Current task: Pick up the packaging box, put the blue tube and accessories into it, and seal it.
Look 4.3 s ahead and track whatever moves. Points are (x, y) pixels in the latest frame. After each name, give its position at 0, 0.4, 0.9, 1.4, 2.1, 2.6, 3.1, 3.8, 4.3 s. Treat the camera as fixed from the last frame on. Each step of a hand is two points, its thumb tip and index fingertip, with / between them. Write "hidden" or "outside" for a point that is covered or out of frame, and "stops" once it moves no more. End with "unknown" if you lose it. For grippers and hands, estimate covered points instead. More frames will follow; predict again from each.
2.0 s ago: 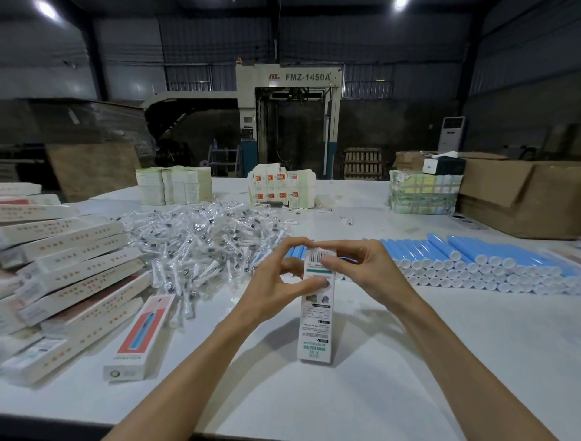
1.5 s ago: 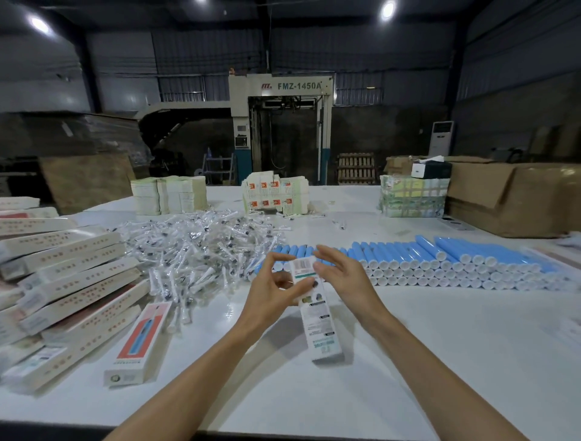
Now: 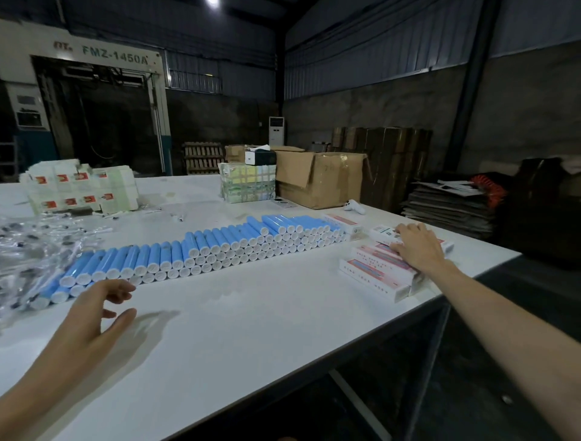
white and pink toothbrush box: (396, 236) (396, 240) (408, 245) hidden hidden hidden hidden hidden hidden
white and pink toothbrush box: outside outside outside outside outside outside outside (51, 304) (64, 303)
left hand: (127, 313)/(131, 291) (126, 313)/(133, 295) (115, 302)/(119, 298) (60, 303)/(53, 292) outside outside (5, 271)/outside (72, 273)/(58, 279) (87, 278)/(73, 269)
right hand: (390, 243)/(398, 228) (406, 244)/(409, 235) (205, 251)/(206, 259) (111, 300)/(109, 312) (103, 302)/(102, 316) (101, 303)/(100, 317) (103, 303)/(100, 316) (185, 237)/(189, 236) (191, 252)/(184, 243)

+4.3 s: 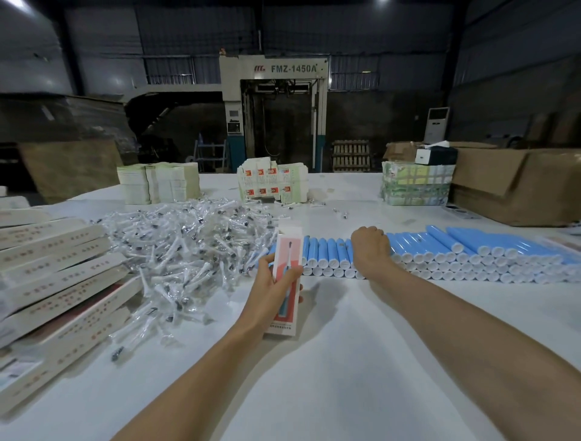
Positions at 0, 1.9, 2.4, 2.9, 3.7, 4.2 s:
white and pink toothbrush box: (286, 285) (290, 281) (286, 296) (281, 312) (316, 295) (308, 291)
brush head in clear wrapper: hidden hidden hidden (249, 247) (343, 231) hidden
right hand: (369, 255)/(362, 244) (297, 233)/(293, 214) (159, 326)/(162, 324) (249, 269)/(237, 232) (337, 225)/(351, 211) (329, 231)/(325, 221)

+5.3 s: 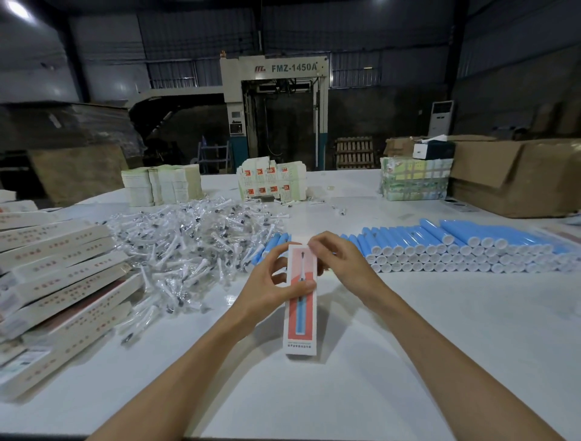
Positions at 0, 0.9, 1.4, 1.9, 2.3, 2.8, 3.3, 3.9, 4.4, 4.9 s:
white and pink toothbrush box: (300, 300) (302, 304) (307, 303) (305, 302) (303, 302) (291, 279) (360, 280) outside outside outside
left hand: (316, 280)/(300, 244) (322, 285)/(306, 244) (322, 286)/(295, 233) (321, 284)/(300, 238) (319, 281)/(297, 242) (296, 264)/(261, 249) (335, 268)/(328, 258) (332, 288)/(336, 268) (329, 292)/(339, 278) (314, 285)/(323, 281)
right hand: (310, 243)/(308, 249) (322, 226)/(307, 238) (315, 241)/(308, 245) (316, 242)/(309, 245) (312, 248)/(307, 246) (281, 285)/(293, 252) (352, 289)/(362, 261) outside outside (374, 249)/(376, 262)

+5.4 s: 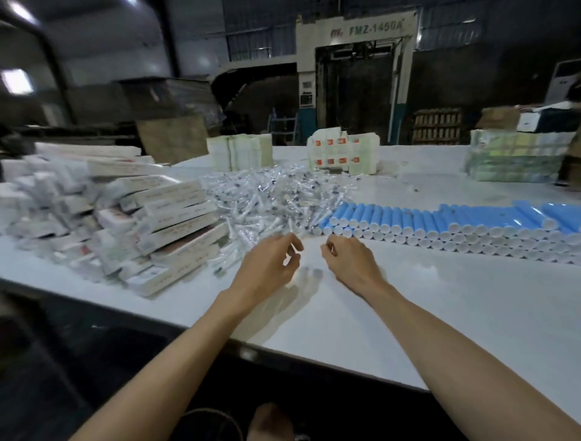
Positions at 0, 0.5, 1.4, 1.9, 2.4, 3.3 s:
white and pink toothbrush box: (138, 185) (130, 188) (192, 165) (309, 184) (340, 230) (359, 237)
left hand: (297, 254)/(301, 248) (185, 195)/(175, 190) (193, 177)/(182, 160) (308, 169)/(314, 174) (337, 212)/(347, 216) (360, 219)/(366, 227)
right hand: (326, 244)/(334, 257) (325, 245)/(333, 259) (325, 246)/(332, 260) (329, 239)/(334, 255) (421, 205)/(420, 210) (441, 209)/(442, 210)

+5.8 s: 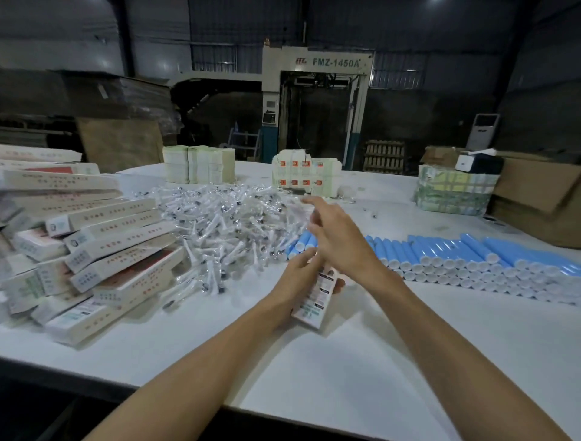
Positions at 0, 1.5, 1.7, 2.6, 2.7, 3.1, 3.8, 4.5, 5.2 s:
white and pink toothbrush box: (319, 291) (342, 270) (341, 270) (346, 294) (347, 293) (346, 304) (344, 310) (346, 303) (344, 300)
left hand: (330, 249)/(337, 257) (339, 245)/(325, 212) (337, 245)/(325, 213) (344, 260)/(340, 238) (346, 259)/(342, 237) (351, 267)/(350, 244) (354, 270)/(351, 247) (352, 271)/(343, 239) (345, 264)/(336, 243)
right hand: (314, 229)/(302, 199) (353, 233)/(357, 214) (347, 239)/(354, 216) (353, 246)/(346, 248) (362, 236)/(357, 235) (361, 243)/(354, 236) (360, 253)/(351, 252) (358, 247)/(351, 248) (351, 251)/(340, 245)

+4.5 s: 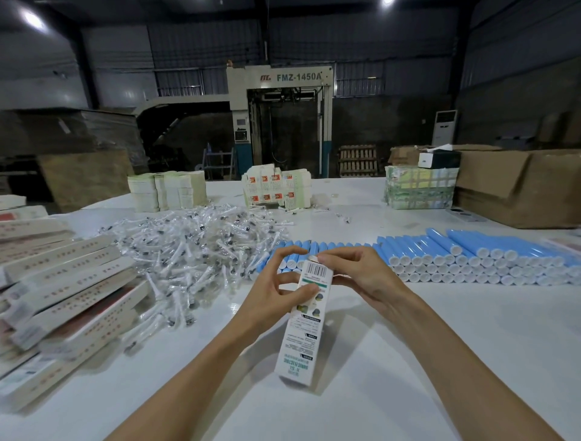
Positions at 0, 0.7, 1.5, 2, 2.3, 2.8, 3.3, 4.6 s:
white and pink toothbrush box: (305, 321) (305, 318) (301, 290) (489, 263) outside outside outside hidden
white and pink toothbrush box: (32, 227) (32, 227) hidden hidden hidden hidden hidden outside
left hand: (316, 284)/(303, 253) (309, 279)/(299, 257) (285, 267)/(269, 256) (306, 294)/(313, 274) (304, 296)/(319, 285) (301, 299)/(321, 296) (307, 298)/(320, 296) (74, 254)/(42, 258)
right hand: (320, 259)/(314, 260) (314, 264)/(303, 259) (304, 273)/(290, 286) (486, 270)/(488, 258) outside outside (529, 278)/(532, 269) (292, 282)/(298, 296)

